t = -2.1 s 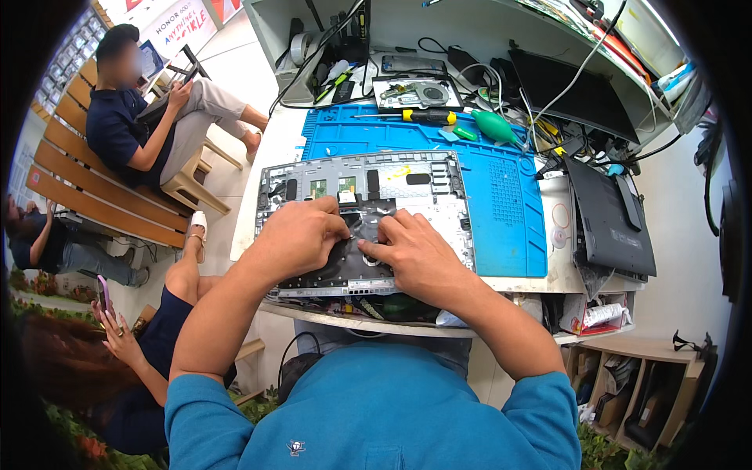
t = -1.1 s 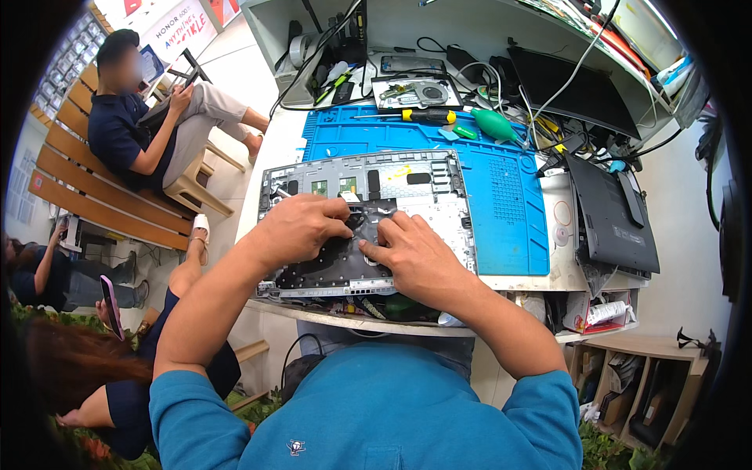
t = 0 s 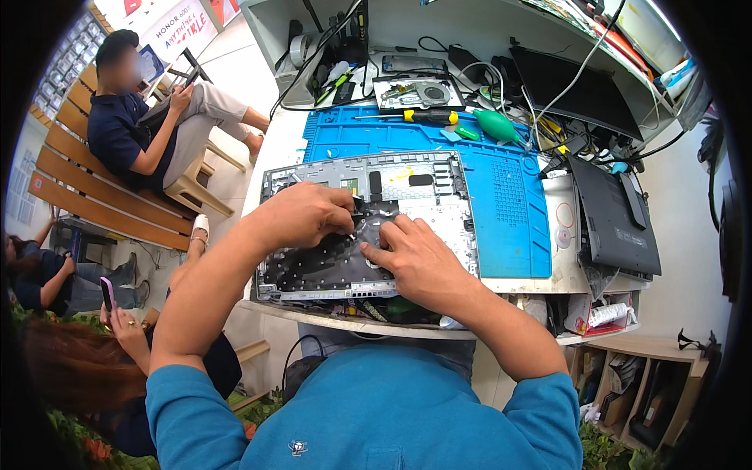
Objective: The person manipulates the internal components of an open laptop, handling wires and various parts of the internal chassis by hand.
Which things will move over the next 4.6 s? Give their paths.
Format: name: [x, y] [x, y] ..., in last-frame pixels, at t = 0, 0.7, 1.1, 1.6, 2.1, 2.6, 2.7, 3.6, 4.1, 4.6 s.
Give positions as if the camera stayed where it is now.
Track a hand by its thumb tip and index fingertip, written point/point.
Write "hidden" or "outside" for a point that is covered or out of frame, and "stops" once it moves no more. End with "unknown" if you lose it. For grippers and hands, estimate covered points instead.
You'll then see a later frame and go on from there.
thin metal precision knife: [324, 208] [332, 198] [337, 196] [345, 194] [353, 192] [360, 194] [361, 195] [375, 207] [364, 198] hidden
left hand: [332, 233]/[344, 232] [329, 227]/[346, 231] [331, 228]/[349, 232] [331, 228]/[349, 230] [339, 232]/[350, 231] [347, 231]/[351, 233] [348, 231]/[351, 233] [355, 243]/[345, 238] [351, 240]/[342, 234] [334, 246]/[342, 239]
right hand: [392, 262]/[367, 247] [395, 265]/[366, 248] [394, 266]/[365, 248] [393, 265]/[365, 247] [392, 266]/[364, 247] [392, 266]/[364, 248] [393, 266]/[364, 248] [410, 256]/[411, 255] [420, 240]/[420, 241] [414, 251]/[398, 241]

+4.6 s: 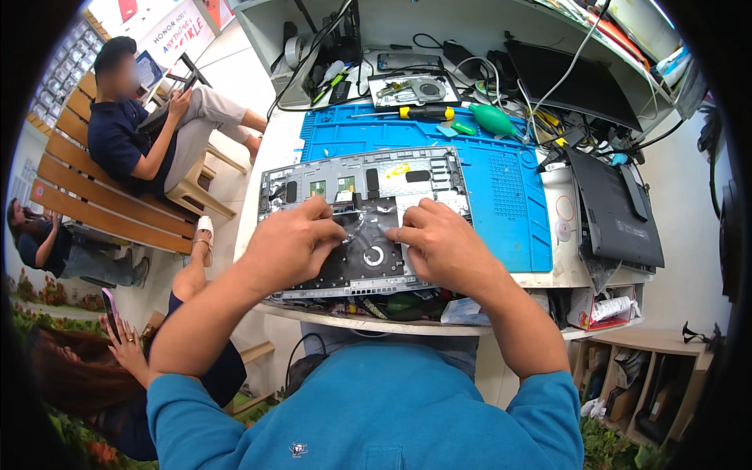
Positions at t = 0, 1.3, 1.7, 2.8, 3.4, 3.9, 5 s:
left hand: [332, 244]/[340, 237] [335, 244]/[343, 239] [331, 239]/[345, 234] [337, 240]/[343, 231] [325, 265]/[333, 259] [327, 264]/[333, 261] [321, 256]/[338, 256]
right hand: [412, 247]/[395, 238] [410, 253]/[394, 244] [411, 253]/[394, 245] [364, 253]/[362, 235] [474, 222]/[481, 221] [463, 243]/[464, 220] [462, 236]/[464, 232]

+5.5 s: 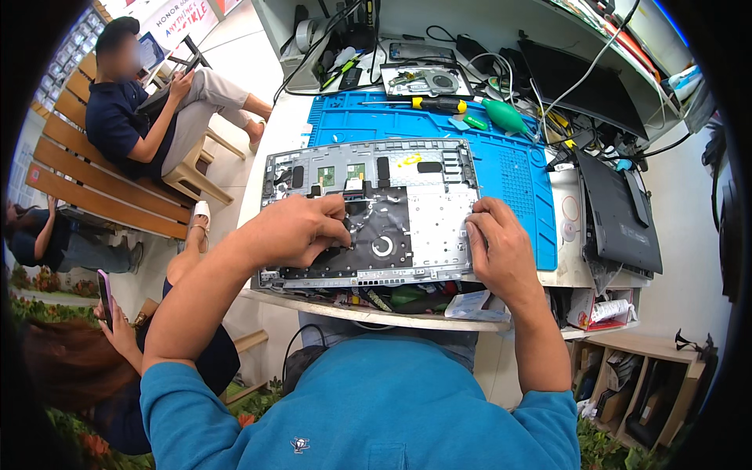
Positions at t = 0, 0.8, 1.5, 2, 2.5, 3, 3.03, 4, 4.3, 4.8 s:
thin metal precision knife: hidden hidden hidden [319, 215] [328, 207] [318, 199] [317, 200] hidden hidden hidden
left hand: [324, 246]/[344, 244] [329, 259]/[343, 253] [325, 248]/[343, 247] [322, 245]/[347, 245] [328, 240]/[345, 243] [326, 233]/[342, 233] [324, 231]/[343, 230] [315, 242]/[322, 238] stops
right hand: [472, 229]/[474, 226] [472, 229]/[473, 227] [471, 231]/[473, 227] [473, 229]/[474, 227] [473, 230]/[475, 223] [414, 258]/[411, 246] [408, 258]/[405, 247] [460, 213]/[466, 204] [489, 217]/[497, 194] [482, 221]/[487, 200]

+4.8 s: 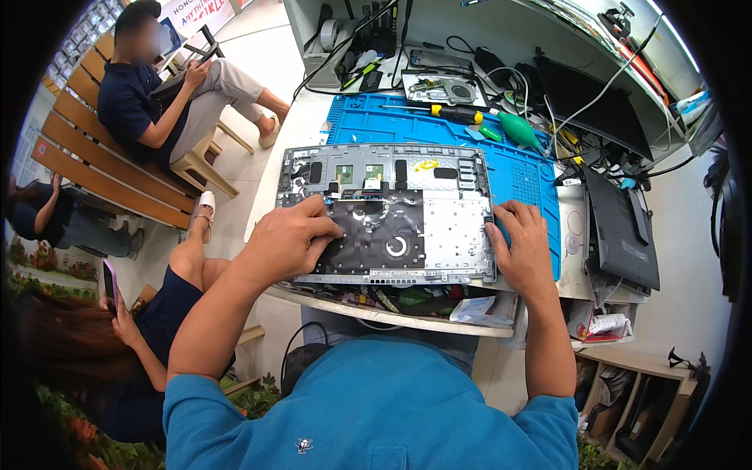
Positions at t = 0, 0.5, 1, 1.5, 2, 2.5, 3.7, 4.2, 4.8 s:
thin metal precision knife: hidden hidden [301, 218] [311, 206] [318, 201] hidden [326, 196] [333, 195] [325, 209]

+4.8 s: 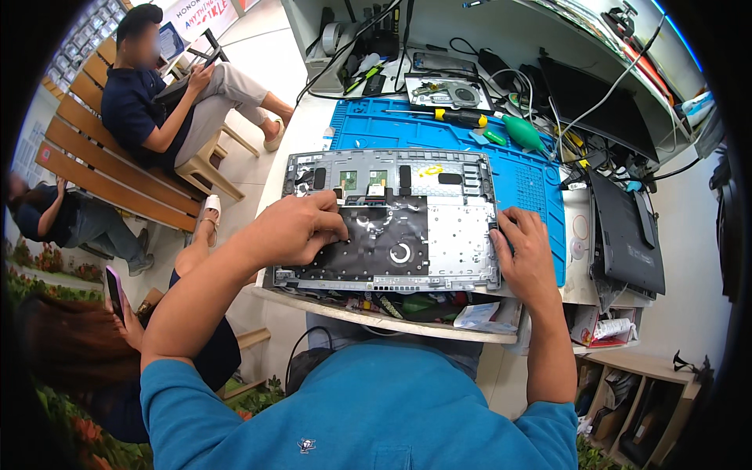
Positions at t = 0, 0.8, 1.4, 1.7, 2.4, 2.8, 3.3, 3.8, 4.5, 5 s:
thin metal precision knife: [329, 215] [319, 234] [317, 220] [322, 237] [325, 228] [391, 236] [367, 226] hidden hidden hidden
left hand: [329, 240]/[339, 238] [339, 251]/[342, 238] [333, 230]/[332, 223] [339, 246]/[340, 238] [335, 237]/[334, 228] [404, 244]/[402, 236] [386, 241]/[378, 231] [373, 258]/[381, 254] stops

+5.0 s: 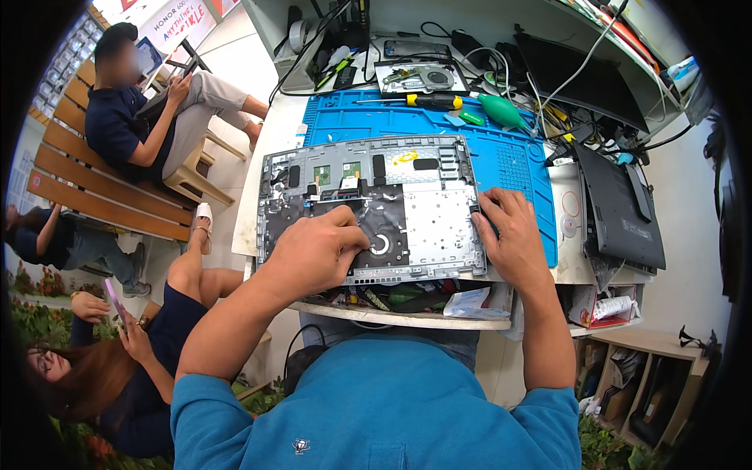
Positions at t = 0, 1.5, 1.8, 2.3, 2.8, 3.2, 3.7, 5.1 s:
left hand: [352, 252]/[362, 247] [351, 248]/[365, 245] [349, 245]/[366, 241] [371, 247]/[382, 243] [375, 248]/[386, 245] [374, 256]/[387, 251] [372, 258]/[383, 250] [372, 234]/[389, 240]

